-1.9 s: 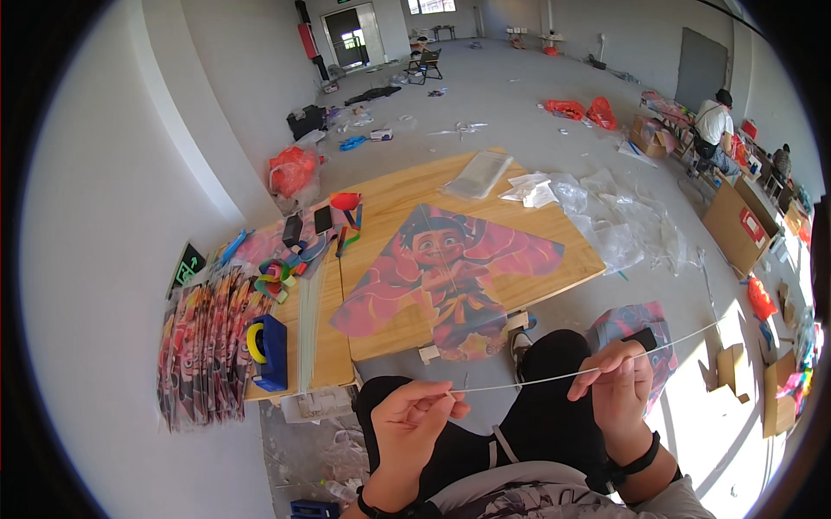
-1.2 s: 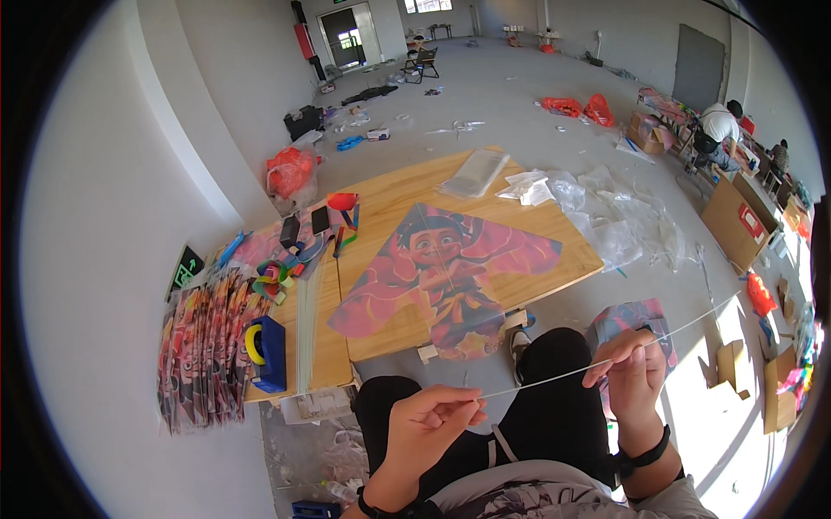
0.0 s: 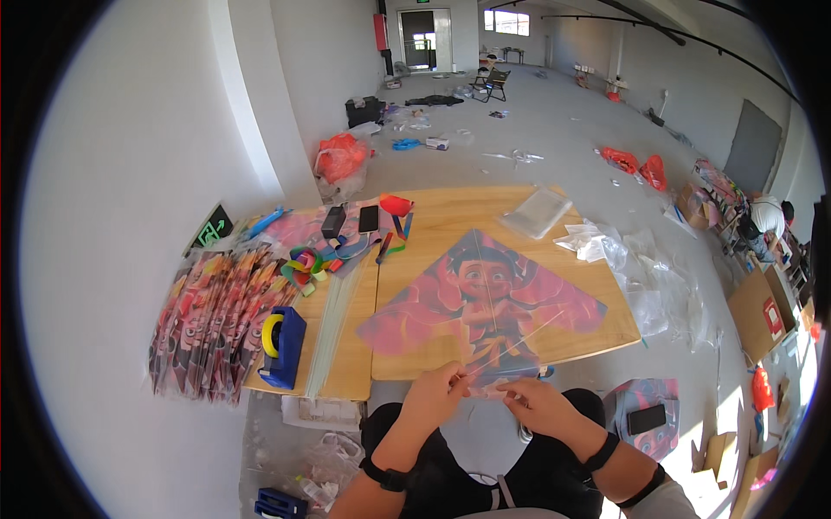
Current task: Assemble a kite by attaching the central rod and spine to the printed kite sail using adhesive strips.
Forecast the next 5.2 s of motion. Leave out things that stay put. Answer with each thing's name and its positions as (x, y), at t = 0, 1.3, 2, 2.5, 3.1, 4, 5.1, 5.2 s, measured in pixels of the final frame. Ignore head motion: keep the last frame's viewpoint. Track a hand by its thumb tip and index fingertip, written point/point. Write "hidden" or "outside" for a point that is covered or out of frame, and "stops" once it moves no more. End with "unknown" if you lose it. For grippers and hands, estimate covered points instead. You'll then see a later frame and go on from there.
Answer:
pink cartoon-printed kite sail: (486, 306) (494, 310) (505, 311) stops
thin white kite rod: (515, 345) (444, 304) (444, 300) (421, 315) (414, 307) (421, 302) (428, 293) (428, 293)
left hand: (470, 381)/(465, 380) (444, 333)/(438, 323) (467, 363)/(441, 338) (452, 352)/(426, 327) (445, 343)/(419, 322) stops
right hand: (510, 402)/(502, 386) (524, 343)/(517, 323) (451, 329)/(444, 321) (442, 324)/(442, 319) (436, 316)/(439, 315) (437, 314)/(443, 313) (456, 293)/(461, 295) (456, 293)/(461, 295)

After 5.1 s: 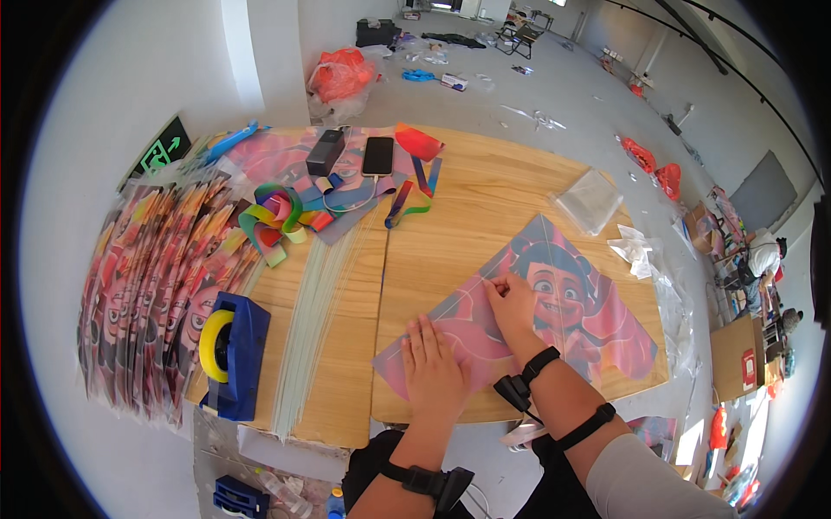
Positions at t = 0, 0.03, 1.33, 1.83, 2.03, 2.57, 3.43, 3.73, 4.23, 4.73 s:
pink cartoon-printed kite sail: (548, 315) (548, 315) (548, 315) (548, 315) (548, 315) (548, 315) (548, 315) (548, 315) (548, 315) (529, 323)
left hand: (464, 361)/(433, 325) (464, 361)/(433, 325) (495, 372)/(488, 368) (382, 352)/(371, 339) (379, 353)/(371, 342) (382, 352)/(376, 342) (349, 338)/(340, 327) (345, 342)/(337, 330) (354, 482)/(355, 473) (334, 483)/(334, 470)
right hand: (488, 285)/(494, 289) (488, 285)/(494, 289) (592, 395)/(590, 391) (604, 437)/(602, 435) (602, 439)/(600, 436) (600, 438)/(598, 435) (593, 435)/(591, 432) (589, 436)/(587, 432) (633, 347)/(639, 335) (624, 346)/(631, 344)

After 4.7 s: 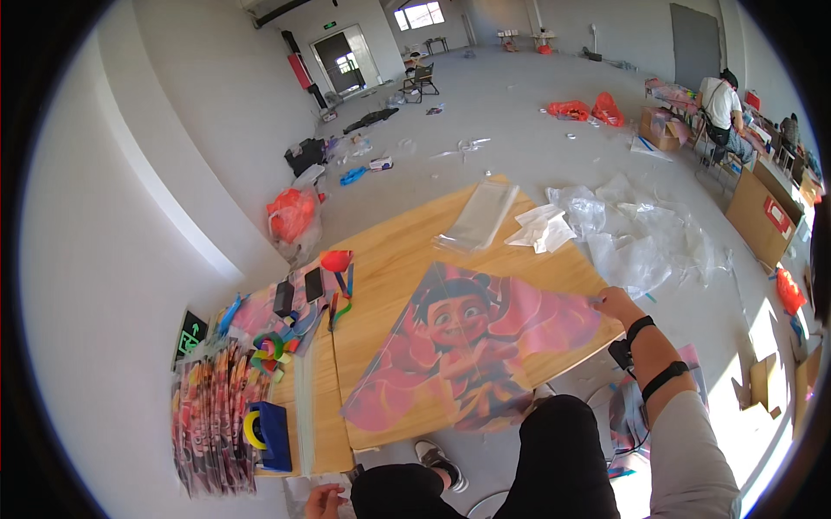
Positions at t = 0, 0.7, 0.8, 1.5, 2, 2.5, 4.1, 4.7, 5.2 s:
long clear adhesive tape strip: hidden hidden hidden hidden hidden (265, 464) outside (309, 515) (426, 491)
left hand: (334, 493)/(337, 487) (335, 496)/(339, 490) (337, 496)/(340, 490) (296, 485)/(288, 480) (262, 436)/(278, 441) (248, 465)/(268, 469) outside outside outside
right hand: (592, 312)/(602, 305) (598, 311)/(606, 309) (600, 311)/(607, 308) (547, 432)/(550, 436) (553, 429)/(553, 436) (557, 424)/(558, 431) (281, 455)/(287, 460) (277, 444)/(281, 442) (490, 397)/(483, 388)

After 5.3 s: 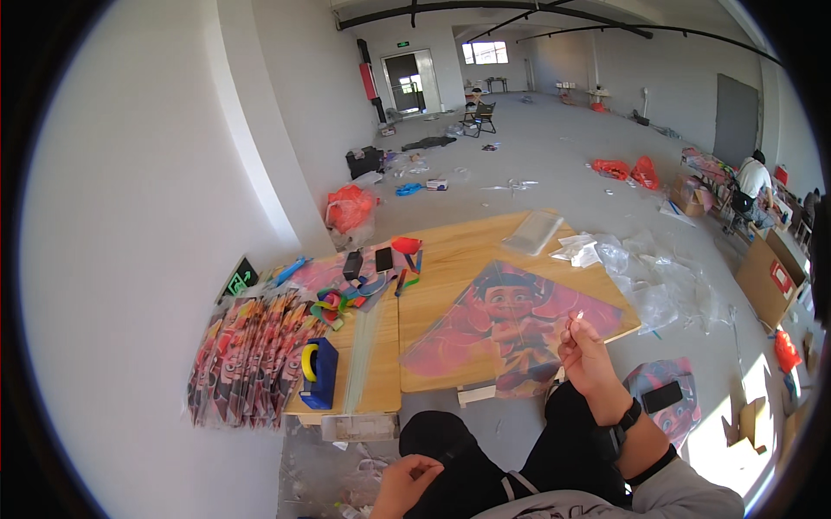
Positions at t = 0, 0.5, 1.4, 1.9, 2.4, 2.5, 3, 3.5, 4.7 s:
long clear adhesive tape strip: (506, 402) (532, 391) (490, 297) (453, 311) (446, 312) (444, 315) (442, 323) stops
left hand: (441, 469)/(437, 465) (439, 452)/(437, 444) (416, 364)/(412, 363) (397, 366)/(394, 367) (401, 365)/(387, 355) (402, 366)/(388, 356) (403, 370)/(388, 361) stops
right hand: (574, 324)/(569, 316) (616, 320)/(613, 320) (570, 248)/(569, 238) (519, 265)/(519, 266) (493, 271)/(496, 260) (489, 273)/(493, 262) (482, 284)/(484, 275) stops

